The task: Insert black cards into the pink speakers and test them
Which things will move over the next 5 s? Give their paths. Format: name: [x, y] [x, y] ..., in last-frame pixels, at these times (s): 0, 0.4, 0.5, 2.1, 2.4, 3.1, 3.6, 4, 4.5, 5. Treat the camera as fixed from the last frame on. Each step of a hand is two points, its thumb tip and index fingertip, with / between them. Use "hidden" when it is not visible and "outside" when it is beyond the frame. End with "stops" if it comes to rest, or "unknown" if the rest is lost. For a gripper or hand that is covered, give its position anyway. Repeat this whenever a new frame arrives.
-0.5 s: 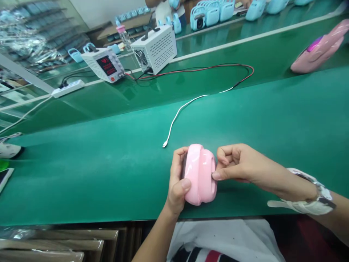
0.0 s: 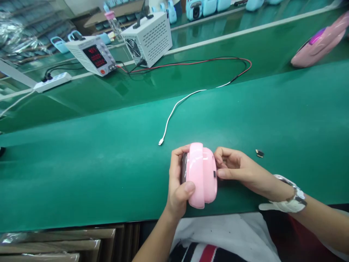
small black card: [215, 174] [222, 171] [223, 170] hidden hidden hidden hidden hidden hidden [229, 161]
left hand: [189, 176]/[191, 151] [190, 158]/[194, 152] [190, 157]/[195, 152] unknown

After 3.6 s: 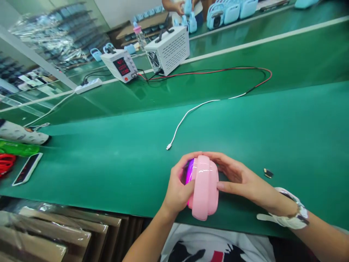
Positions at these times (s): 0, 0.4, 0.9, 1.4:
left hand: [205, 178]/[203, 156] [201, 176]/[201, 155] [201, 174]/[201, 157] [200, 170]/[201, 157]

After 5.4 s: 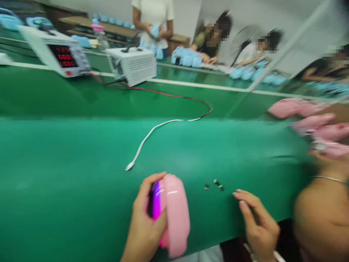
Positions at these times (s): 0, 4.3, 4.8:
pink speaker: [171, 215] hidden outside

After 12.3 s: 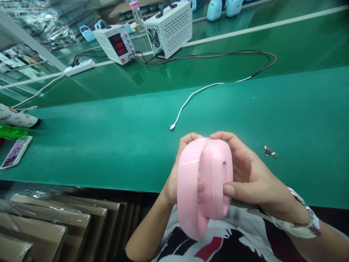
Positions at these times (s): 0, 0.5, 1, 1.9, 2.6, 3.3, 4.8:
pink speaker: [204, 185] [198, 169] [189, 168] [206, 169] [207, 169] [208, 171] [155, 140]
small black card: hidden [221, 165] [262, 145] hidden hidden hidden hidden
white charging cable: [194, 94] [194, 94] [194, 94] [194, 94] [194, 94] [194, 94] [201, 85]
left hand: [206, 190]/[200, 143] [212, 182]/[175, 139] [203, 183]/[170, 135] [218, 179]/[194, 135] [218, 179]/[195, 136] [220, 181]/[199, 136] [145, 126]/[151, 119]
right hand: [218, 192]/[213, 142] [221, 164]/[224, 165] [266, 144]/[266, 150] [216, 220]/[219, 140] [216, 218]/[218, 141] [215, 221]/[220, 141] [174, 123]/[174, 124]

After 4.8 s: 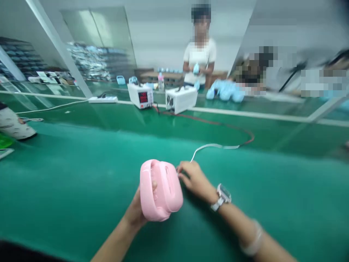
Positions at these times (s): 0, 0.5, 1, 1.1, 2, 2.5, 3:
pink speaker: [161, 190] [165, 164] [163, 168] [163, 169] [164, 170] [168, 170] [116, 157]
white charging cable: [206, 146] [218, 152] [219, 160] [219, 160] [218, 163] [219, 164] [230, 168]
left hand: [158, 176]/[159, 165] [161, 161]/[164, 145] unknown
right hand: [179, 171]/[179, 172] [181, 155]/[181, 165] [176, 168]/[182, 182] [175, 170]/[183, 185] [174, 172]/[184, 189] [175, 171]/[180, 186] [186, 159]/[182, 153]

